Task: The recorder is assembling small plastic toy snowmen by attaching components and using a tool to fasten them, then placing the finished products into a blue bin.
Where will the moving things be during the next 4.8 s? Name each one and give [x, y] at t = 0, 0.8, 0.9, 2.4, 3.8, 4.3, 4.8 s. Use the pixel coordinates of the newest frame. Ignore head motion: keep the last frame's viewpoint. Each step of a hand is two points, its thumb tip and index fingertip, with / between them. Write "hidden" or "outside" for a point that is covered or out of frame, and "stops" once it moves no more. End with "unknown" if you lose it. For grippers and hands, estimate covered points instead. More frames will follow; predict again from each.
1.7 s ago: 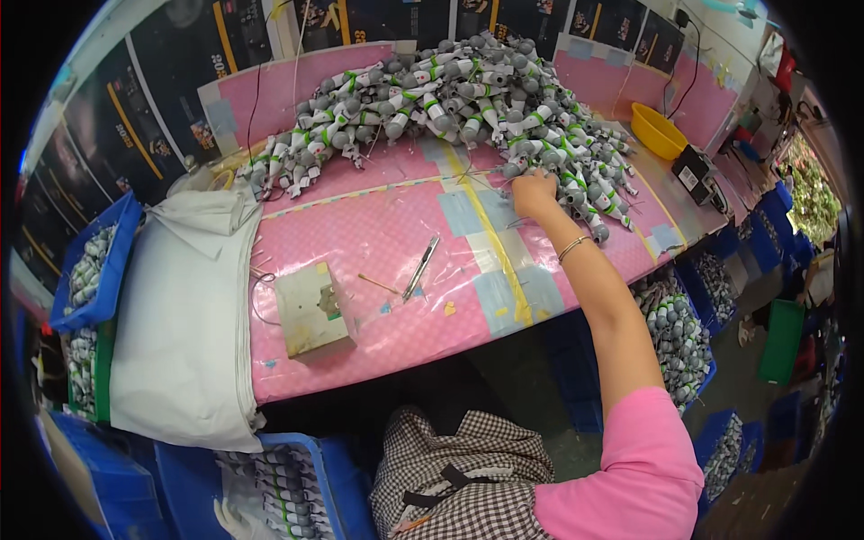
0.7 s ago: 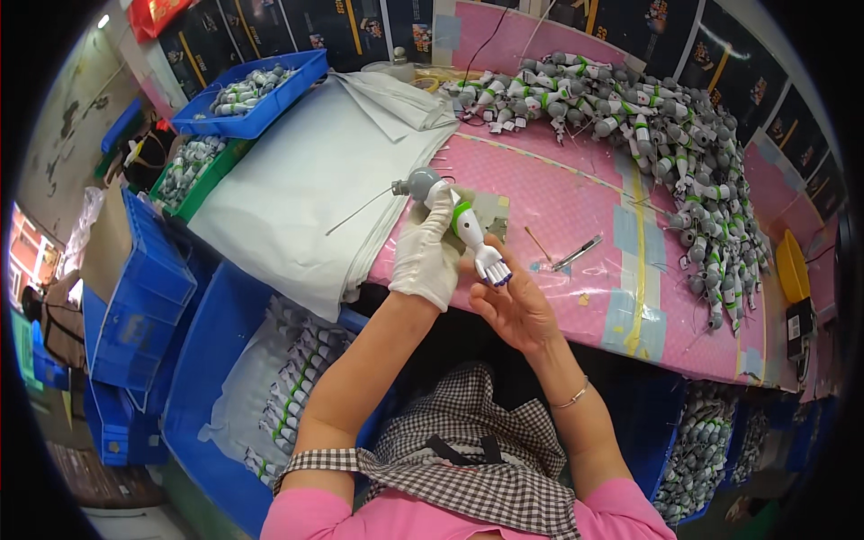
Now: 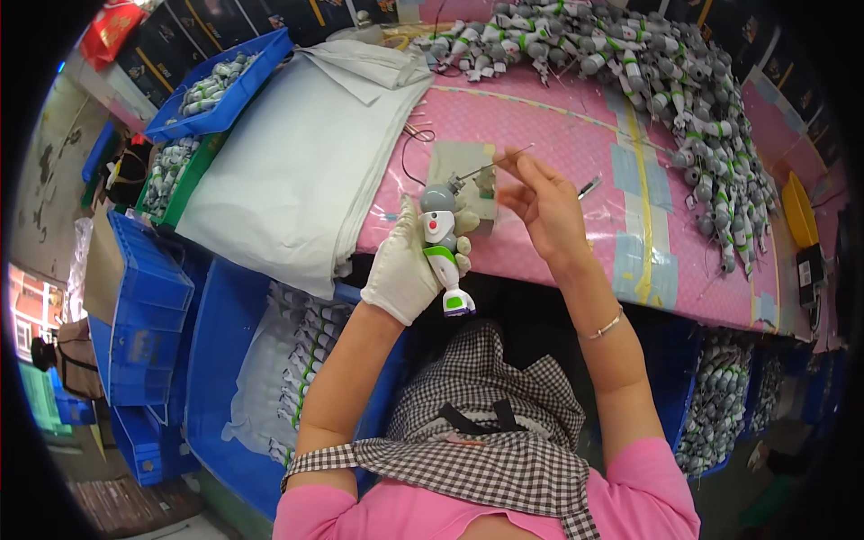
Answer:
white, green and gray toy arm: [440, 248] [455, 239] [455, 239] [258, 396] [478, 297] stops
left hand: [400, 196]/[454, 200] [459, 210]/[468, 217] [457, 208]/[469, 216] [231, 389]/[250, 364] [456, 278]/[491, 285] stops
right hand: [516, 167]/[503, 159] [502, 187]/[499, 201] [501, 187]/[499, 202] [483, 145]/[473, 143] [494, 289]/[491, 280] stops

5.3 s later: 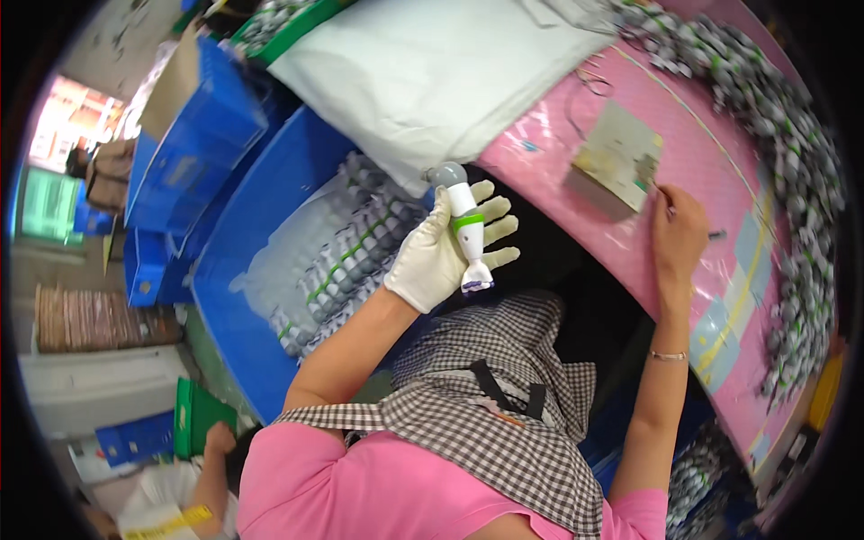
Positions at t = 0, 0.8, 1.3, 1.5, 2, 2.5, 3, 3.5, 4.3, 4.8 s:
white, green and gray toy arm: [466, 221] [264, 298] [297, 314] [298, 312] hidden hidden hidden hidden hidden hidden
white, green and gray toy arm: hidden hidden hidden hidden hidden [798, 213] [775, 222] [605, 159] [550, 197] [558, 277]
left hand: [435, 191]/[488, 188] [255, 277]/[265, 277] [304, 327]/[305, 325] [308, 330]/[308, 327] [311, 316]/[303, 312] [285, 276]/[271, 268] [382, 123]/[370, 102] [611, 112]/[616, 104] [524, 133]/[578, 155] [560, 213]/[599, 254]
right hand: [664, 194]/[667, 186] [688, 193]/[691, 183] [695, 196]/[700, 186] [690, 194]/[693, 184] [680, 214]/[681, 206] [785, 216]/[795, 214] [796, 238]/[781, 218] [688, 223]/[671, 188] [590, 262]/[587, 232] [661, 187]/[643, 177]

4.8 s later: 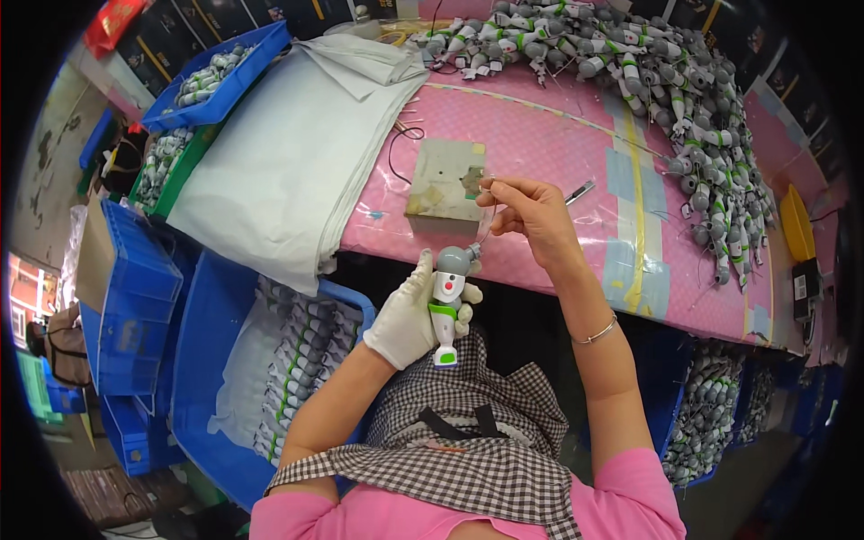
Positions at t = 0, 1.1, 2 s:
white, green and gray toy arm: [445, 305] [454, 229] [459, 227]
left hand: [420, 254]/[473, 269] [453, 196]/[473, 201] [457, 194]/[475, 198]
right hand: [500, 184]/[485, 185] [496, 184]/[503, 201] [498, 177]/[501, 193]

